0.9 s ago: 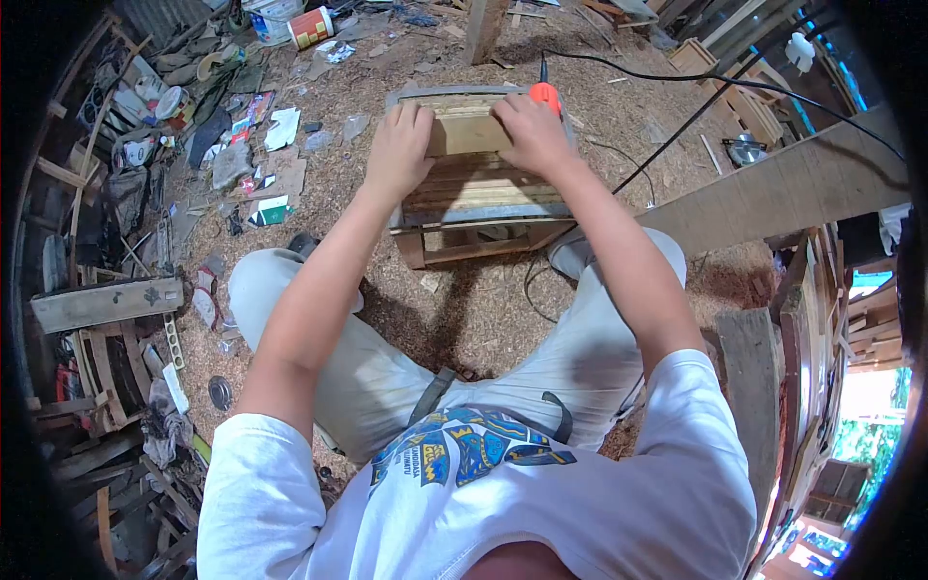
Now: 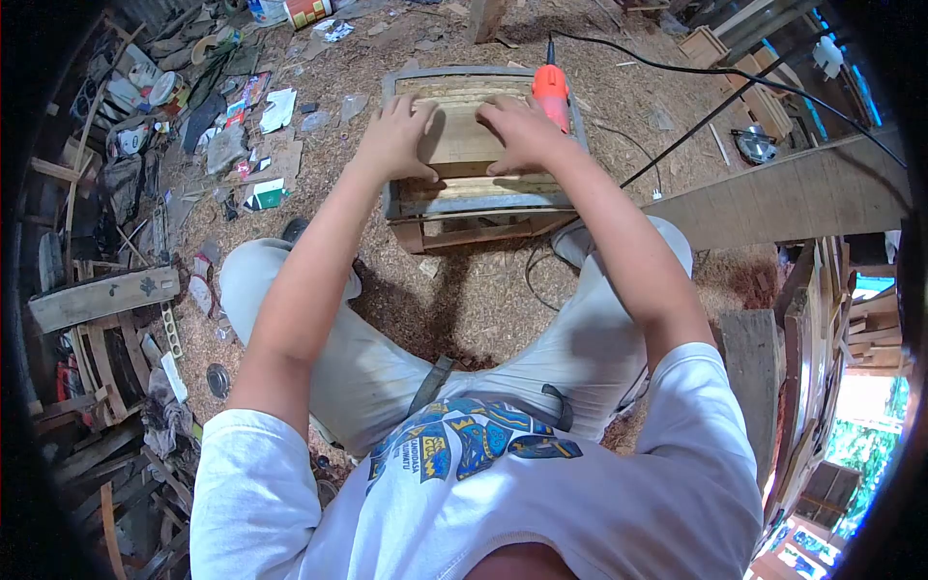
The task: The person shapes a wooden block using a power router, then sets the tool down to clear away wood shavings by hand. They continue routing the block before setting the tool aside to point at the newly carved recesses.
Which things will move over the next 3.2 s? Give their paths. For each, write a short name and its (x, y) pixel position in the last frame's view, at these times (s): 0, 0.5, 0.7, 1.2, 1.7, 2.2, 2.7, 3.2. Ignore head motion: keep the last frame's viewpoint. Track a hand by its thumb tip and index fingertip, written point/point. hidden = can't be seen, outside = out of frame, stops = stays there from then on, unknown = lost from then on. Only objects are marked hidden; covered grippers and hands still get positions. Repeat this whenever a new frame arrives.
rectangular wooden block: (461, 139) (463, 150) (464, 161) (457, 165) (457, 164) (465, 159) stops
left hand: (428, 173)/(435, 105) (431, 190)/(436, 112) (421, 197)/(435, 121) (418, 199)/(432, 125) (417, 202)/(431, 125) (499, 233)/(495, 151) (506, 241)/(521, 183) (491, 204)/(483, 148)
right hand: (498, 168)/(482, 118) (507, 179)/(482, 113) (509, 187)/(481, 120) (476, 149)/(501, 82) (464, 188)/(469, 140) (556, 102)/(565, 102) (526, 104)/(539, 103) (525, 101)/(541, 97)

